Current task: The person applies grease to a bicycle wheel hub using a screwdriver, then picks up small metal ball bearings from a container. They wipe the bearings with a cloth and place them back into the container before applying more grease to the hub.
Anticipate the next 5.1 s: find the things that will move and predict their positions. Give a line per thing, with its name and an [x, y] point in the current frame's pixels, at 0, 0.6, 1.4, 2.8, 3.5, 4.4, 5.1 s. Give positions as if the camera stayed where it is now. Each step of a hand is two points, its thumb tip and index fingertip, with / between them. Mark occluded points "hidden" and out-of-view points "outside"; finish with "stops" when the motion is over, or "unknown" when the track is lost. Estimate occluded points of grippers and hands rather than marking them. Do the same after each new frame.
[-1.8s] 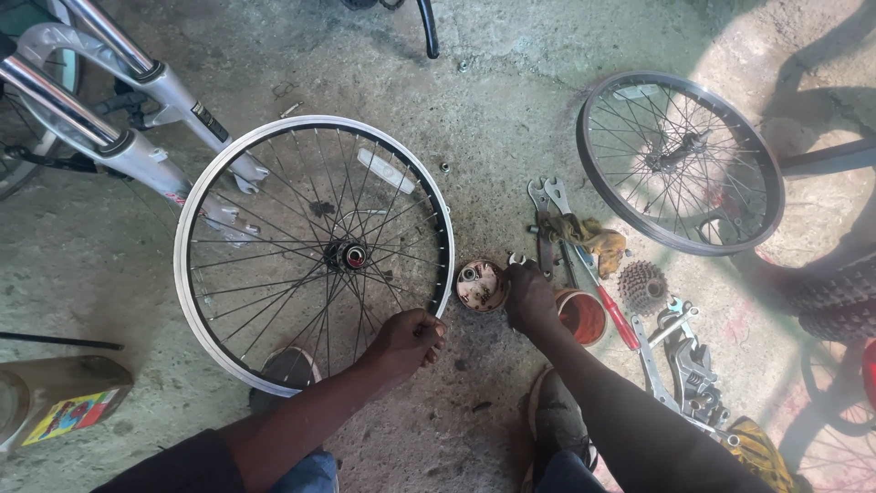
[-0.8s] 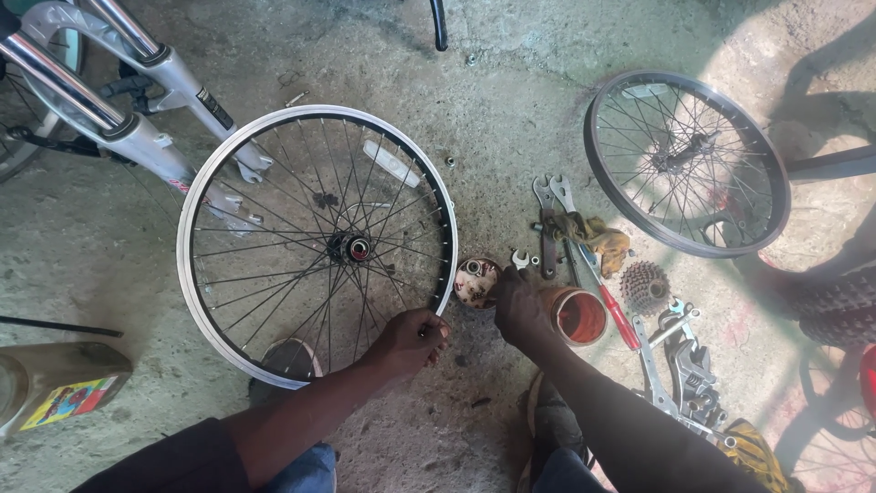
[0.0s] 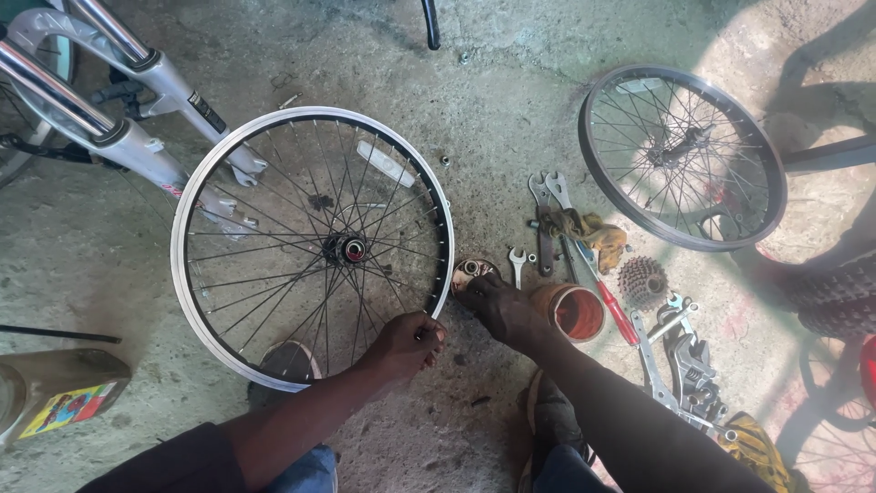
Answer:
round shallow container lid: [474, 277] [475, 278] [476, 280] [481, 281] [490, 278] stops
left hand: [438, 331]/[441, 336] [441, 333]/[442, 338] [439, 336]/[441, 339] [441, 344]/[442, 346] [435, 344]/[438, 345] [425, 272]/[456, 294] [428, 287]/[439, 317]
right hand: [473, 312]/[460, 300] [467, 308]/[463, 299] [471, 309]/[467, 307] [470, 307]/[472, 303] [477, 303]/[476, 301] [444, 327]/[424, 320] [480, 308]/[472, 290]

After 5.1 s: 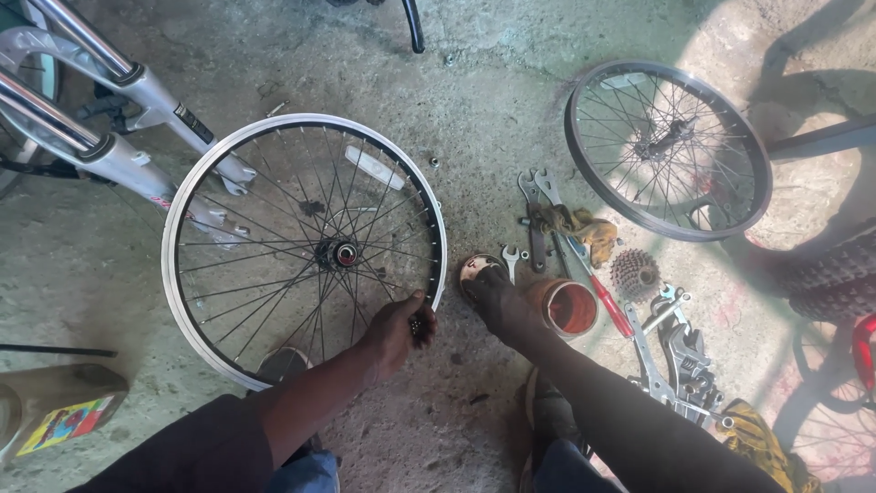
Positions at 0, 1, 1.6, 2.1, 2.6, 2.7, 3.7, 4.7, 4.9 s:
round shallow container lid: [479, 273] [479, 270] [464, 295] [446, 299] [445, 295] [444, 295] [441, 294] stops
left hand: [418, 289]/[430, 318] [428, 301]/[435, 326] [448, 265]/[435, 286] [467, 293]/[441, 284] [456, 284]/[448, 277] [457, 285]/[450, 279] [457, 277]/[443, 276] [448, 275]/[436, 277] [450, 274]/[438, 276]
right hand: [471, 307]/[463, 290] [474, 302]/[473, 299] [478, 340]/[473, 330] [458, 345]/[455, 338] [466, 343]/[459, 334] [465, 344]/[458, 335] [480, 298]/[460, 285] [462, 321]/[453, 317] [456, 321]/[453, 319]

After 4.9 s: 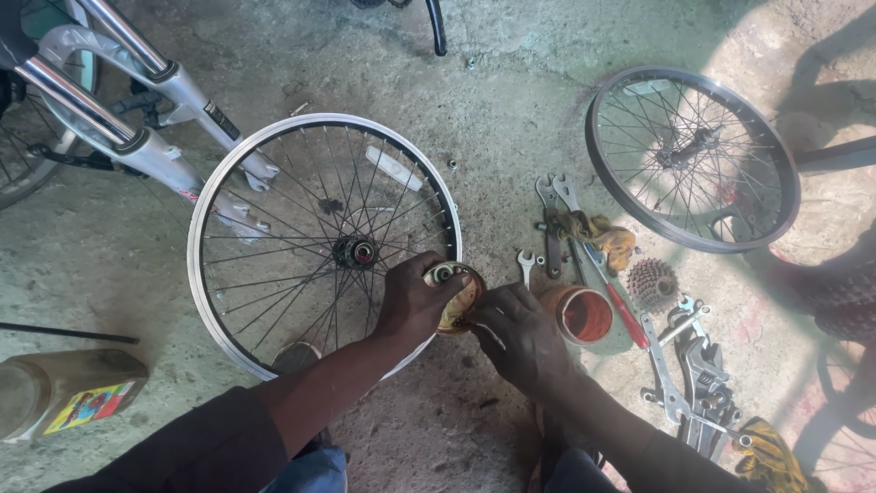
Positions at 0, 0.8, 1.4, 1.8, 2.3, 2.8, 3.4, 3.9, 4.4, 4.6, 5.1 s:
round shallow container lid: [453, 297] [458, 272] [492, 241] [518, 268] [466, 281] [473, 286] [492, 275] [488, 282] stops
left hand: [468, 276]/[456, 278] [466, 246]/[464, 244] [492, 237]/[504, 218] [507, 262]/[516, 262] [477, 258]/[470, 250] [435, 243]/[464, 272] [446, 286]/[465, 294] [436, 272]/[450, 305] [430, 267]/[451, 295] [425, 267]/[457, 283] [423, 263]/[458, 277]
right hand: [472, 323]/[469, 322] [514, 276]/[477, 279] [491, 242]/[466, 239] [516, 246]/[474, 253] [518, 269]/[470, 292] [506, 285]/[494, 294] [505, 296]/[503, 307] [531, 243]/[531, 241] [518, 241]/[530, 243] [517, 244]/[535, 233] [457, 300]/[461, 281]

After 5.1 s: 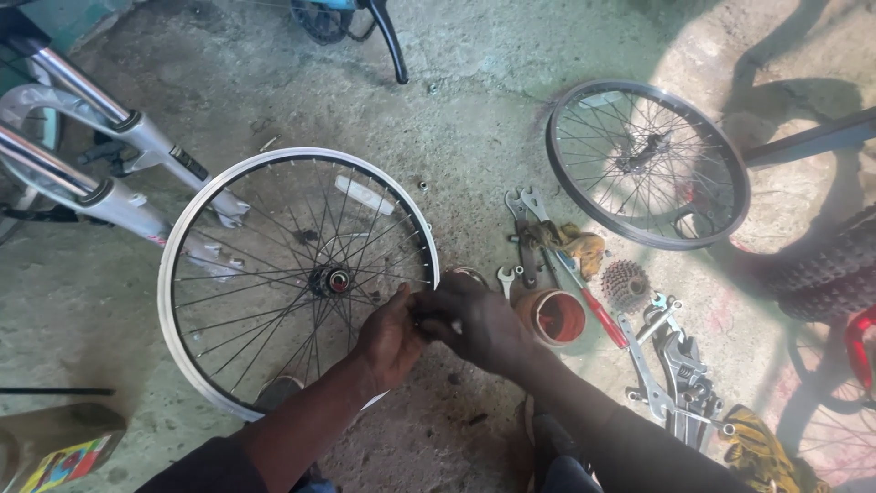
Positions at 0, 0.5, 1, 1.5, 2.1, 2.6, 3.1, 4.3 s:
dirty yellow rag: [576, 246] [557, 237] [620, 255] outside outside outside outside outside
left hand: [399, 285]/[434, 295] [418, 293]/[439, 314] [415, 300]/[419, 312] [513, 356]/[498, 339] outside/[570, 483] [511, 475]/[487, 464] [506, 417]/[488, 416] [470, 263]/[446, 333]
right hand: [433, 318]/[435, 300] [562, 246]/[563, 243] [640, 232]/[633, 241] [708, 344]/[688, 318] outside outside outside/[573, 477] [730, 326]/[725, 321]

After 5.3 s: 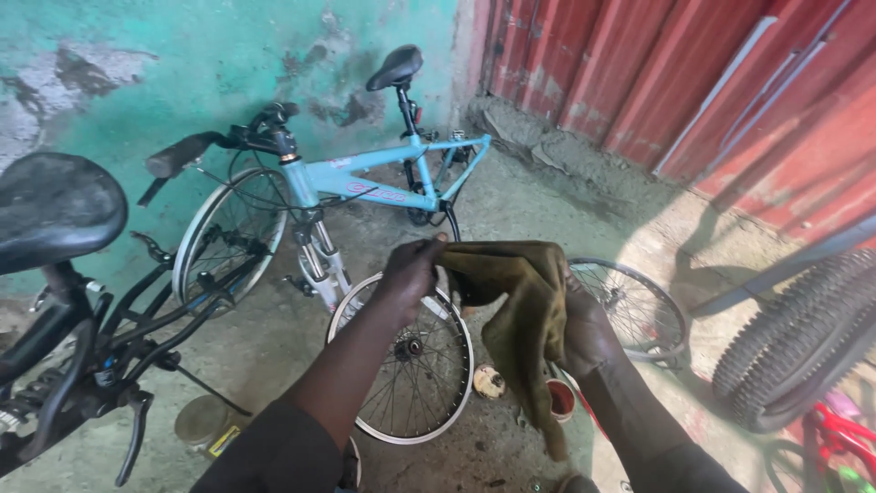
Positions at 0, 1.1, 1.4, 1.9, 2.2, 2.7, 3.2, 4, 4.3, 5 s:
dirty yellow rag: [520, 301] [509, 311] [507, 302] [493, 317] [487, 293] [469, 304] [468, 313] [476, 322] [472, 326] [474, 348]
small metal ball bearings: hidden [448, 272] [452, 273] [447, 280] [448, 288] [449, 295] hidden hidden hidden hidden
left hand: [440, 237]/[441, 259] [441, 254]/[452, 227] [441, 246]/[456, 224] [413, 240]/[462, 224] [400, 248]/[456, 221] [401, 254]/[462, 227] [404, 255]/[459, 267] [421, 253]/[454, 295] [433, 256]/[456, 296] [435, 255]/[476, 290]
right hand: [536, 274]/[507, 266] [522, 263]/[491, 274] [514, 265]/[485, 282] [498, 278]/[495, 285] [470, 298]/[489, 297] [465, 306]/[478, 306] [464, 316]/[477, 300] [472, 307]/[476, 302] [468, 311]/[465, 302] [467, 314]/[466, 306]

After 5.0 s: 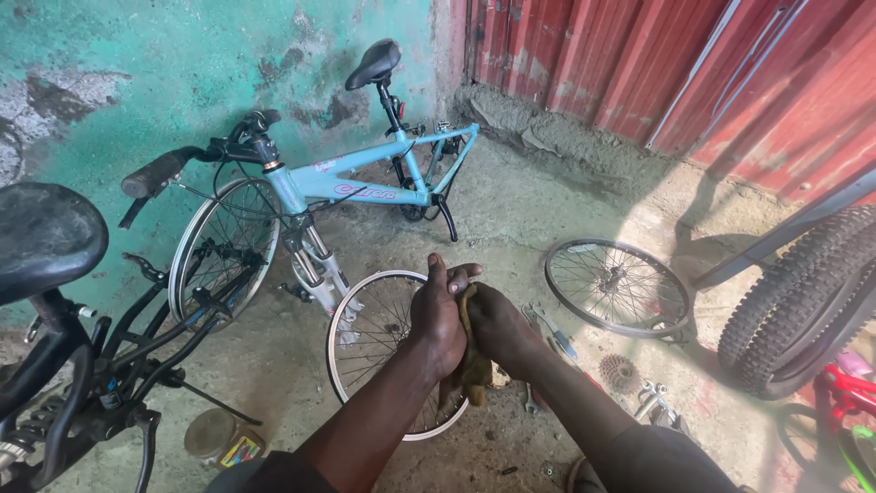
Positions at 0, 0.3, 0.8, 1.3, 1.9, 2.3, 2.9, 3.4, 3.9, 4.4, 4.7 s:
dirty yellow rag: [469, 340] [471, 341] [467, 332] [475, 331] [469, 319] [481, 316] [479, 338] [454, 316] [484, 334] [483, 322] [484, 344]
left hand: [422, 249]/[466, 281] [420, 255]/[448, 290] [353, 217]/[380, 246] [442, 267]/[462, 292] [452, 294]/[457, 279] [472, 289]/[486, 289] [472, 299]/[497, 303] [457, 305]/[463, 298] [472, 298]/[477, 288] [471, 281]/[483, 284] [469, 279]/[483, 284]
right hand: [460, 305]/[461, 297] [466, 295]/[455, 304] [486, 292]/[464, 296] [484, 297]/[464, 290] [499, 294]/[483, 283] [496, 282]/[478, 278] [490, 304]/[495, 305] [451, 327]/[471, 315] [491, 287]/[490, 297] [487, 286]/[487, 294] [474, 286]/[483, 300]

